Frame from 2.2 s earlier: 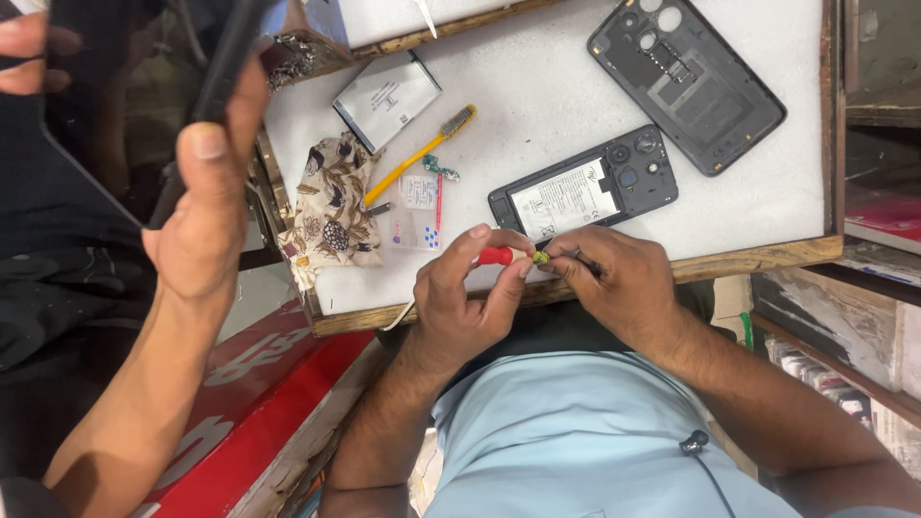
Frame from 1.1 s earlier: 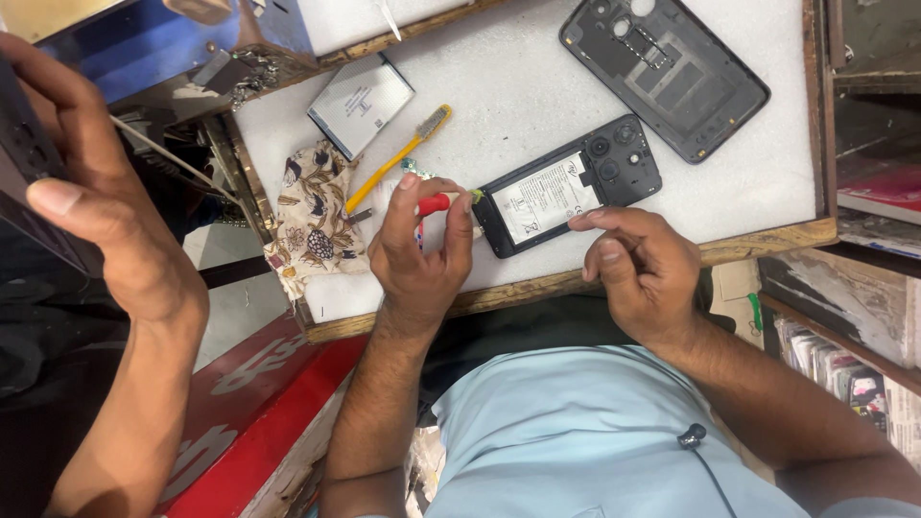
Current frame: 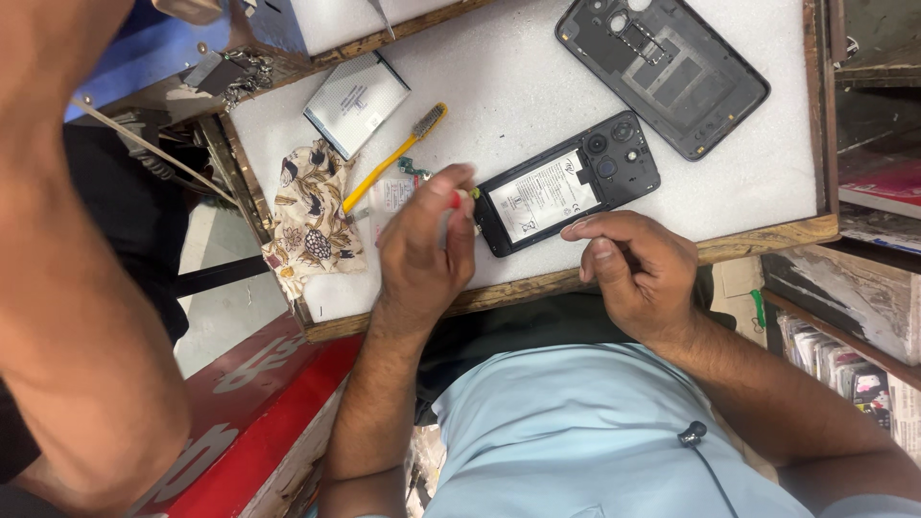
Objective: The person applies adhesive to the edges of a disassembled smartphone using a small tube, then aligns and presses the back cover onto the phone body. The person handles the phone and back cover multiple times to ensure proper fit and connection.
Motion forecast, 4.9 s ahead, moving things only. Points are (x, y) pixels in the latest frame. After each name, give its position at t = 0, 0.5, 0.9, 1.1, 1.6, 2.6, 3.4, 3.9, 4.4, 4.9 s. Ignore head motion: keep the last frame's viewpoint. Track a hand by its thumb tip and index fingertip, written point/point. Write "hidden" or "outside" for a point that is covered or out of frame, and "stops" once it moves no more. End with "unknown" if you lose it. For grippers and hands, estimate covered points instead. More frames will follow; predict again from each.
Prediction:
red-handled screwdriver: (455, 200) (463, 196) (470, 193) (461, 189) (450, 195) hidden (463, 272) (441, 284) (451, 280) (483, 285)
left hand: (477, 201)/(443, 182) (474, 211)/(472, 192) (476, 201)/(464, 172) (477, 206)/(459, 176) (473, 202)/(459, 168) (481, 209)/(463, 180) (482, 274)/(423, 246) (476, 272)/(409, 276) (485, 275)/(423, 276) (500, 298)/(504, 296)
right hand: (600, 238)/(585, 229) (710, 95)/(710, 76) (535, 140)/(527, 124) (517, 130)/(508, 117) (512, 160)/(518, 145) (525, 260)/(521, 246) (529, 263)/(536, 256) (533, 260)/(533, 220) (550, 238)/(534, 218) (670, 164)/(654, 145)

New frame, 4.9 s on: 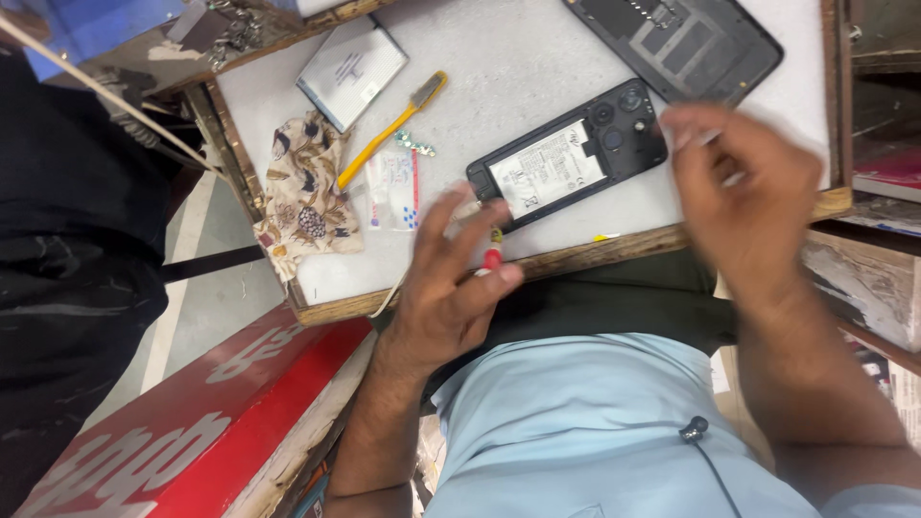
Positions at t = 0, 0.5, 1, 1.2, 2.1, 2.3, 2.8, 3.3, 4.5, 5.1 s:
red-handled screwdriver: (494, 255) (495, 236) hidden hidden hidden (497, 241) (481, 240) (486, 252) (452, 243) (486, 240)
left hand: (510, 271)/(516, 265) (499, 260)/(497, 245) (501, 255)/(495, 232) (498, 255)/(504, 236) (503, 263)/(512, 245) (514, 256)/(515, 246) (499, 248)/(468, 228) (513, 250)/(456, 235) (487, 229)/(419, 235) (505, 237)/(476, 241)
right hand: (690, 131)/(673, 109) (666, 30)/(691, 15) outside (756, 34)/(784, 33) (551, 238)/(539, 227) (540, 238)/(544, 229) (534, 242)/(544, 231) (539, 241)/(547, 227) (557, 225)/(562, 184) (610, 200)/(594, 193)

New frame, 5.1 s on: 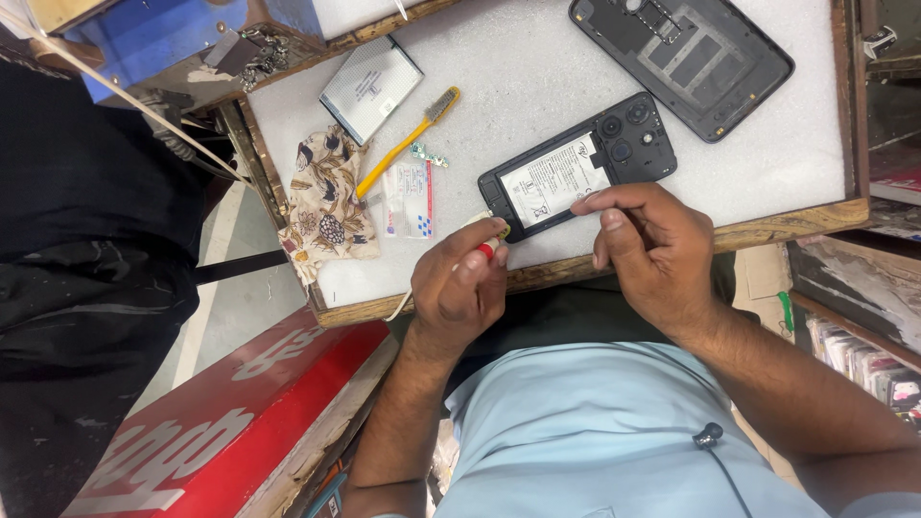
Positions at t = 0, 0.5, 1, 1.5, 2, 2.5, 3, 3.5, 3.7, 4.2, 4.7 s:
red-handled screwdriver: (488, 249) (468, 259) (428, 253) (443, 255) (467, 261) (508, 286) (446, 255) (457, 246) (466, 248) hidden hidden
left hand: (508, 246)/(476, 249) (485, 263)/(417, 240) (448, 244)/(384, 232) (462, 254)/(395, 230) (490, 263)/(417, 235) (531, 280)/(496, 280) (474, 245)/(410, 252) (485, 235)/(431, 241) (494, 237)/(451, 239) (484, 241)/(488, 224) (483, 246)/(489, 217)
right hand: (610, 211)/(594, 204) (544, 261)/(542, 222) (543, 251)/(541, 234) (536, 259)/(533, 238) (536, 267)/(542, 252) (546, 260)/(547, 247) (565, 238)/(567, 190) (609, 224)/(585, 198) (604, 223)/(582, 198) (716, 83)/(716, 60) (709, 45)/(720, 45)

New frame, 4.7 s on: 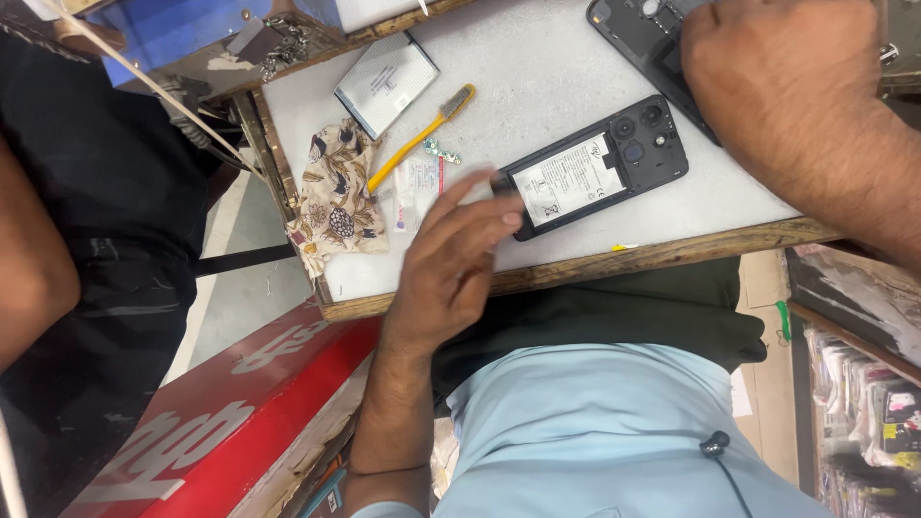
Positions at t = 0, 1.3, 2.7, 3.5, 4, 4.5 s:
red-handled screwdriver: hidden (508, 219) (496, 267) (467, 223) (488, 208) hidden
left hand: (499, 244)/(509, 214) (504, 243)/(516, 224) (529, 267)/(465, 257) (495, 218)/(443, 211) (494, 226)/(488, 206) (504, 224)/(496, 188)
right hand: (732, 51)/(742, 52) (538, 253)/(545, 234) (546, 256)/(549, 237) (564, 235)/(565, 214) (729, 68)/(722, 48) (753, 1)/(754, 2)

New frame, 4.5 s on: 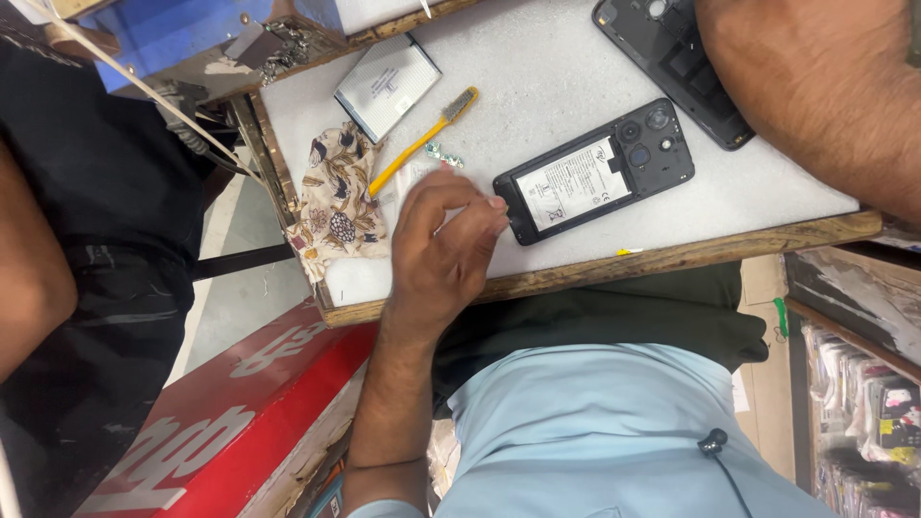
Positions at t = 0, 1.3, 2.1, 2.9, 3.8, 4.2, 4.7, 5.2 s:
red-handled screwdriver: hidden hidden (496, 255) (473, 237) (504, 232) (504, 225) (504, 216) hidden
small black magnetic screw holder: (683, 35) (683, 35) (683, 35) (683, 35) (683, 35) (676, 32) (668, 30) (662, 27)
left hand: (506, 229)/(499, 195) (500, 235)/(506, 212) (522, 259)/(465, 231) (508, 229)/(447, 228) (510, 244)/(533, 226) (517, 231)/(516, 201) (514, 220)/(504, 195) (518, 222)/(512, 197)
right hand: (757, 2)/(757, 3) (544, 259)/(552, 242) (550, 248)/(558, 237) (552, 250)/(565, 203) (639, 166)/(634, 153) (649, 59)/(656, 41) (664, 41)/(633, 5) (703, 50)/(730, 40)

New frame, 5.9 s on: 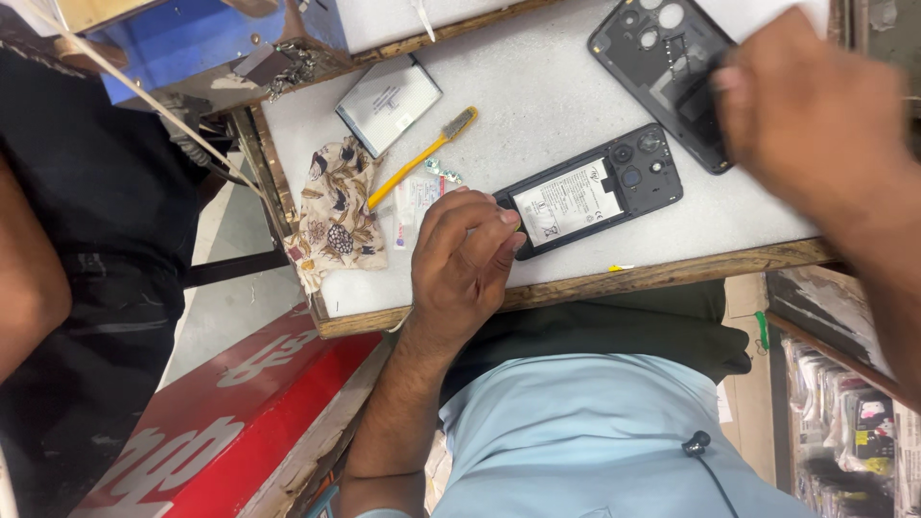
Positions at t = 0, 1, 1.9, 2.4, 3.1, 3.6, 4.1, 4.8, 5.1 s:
red-handled screwdriver: hidden hidden (504, 227) hidden hidden (484, 287) (493, 285) (501, 295) (460, 275)
left hand: (526, 236)/(512, 214) (504, 242)/(512, 216) (514, 229)/(502, 203) (522, 253)/(520, 234) (512, 249)/(522, 227) (510, 290)/(443, 269) (518, 286)/(455, 266) (530, 293)/(461, 282) (495, 269)/(428, 271)
right hand: (738, 85)/(760, 81) (685, 61)/(689, 45) (698, 63)/(712, 52) (754, 90)/(769, 106) (536, 284)/(546, 267) (548, 274)/(553, 259) (548, 280)/(553, 265) (550, 278)/(559, 267) (557, 273)/(571, 235)

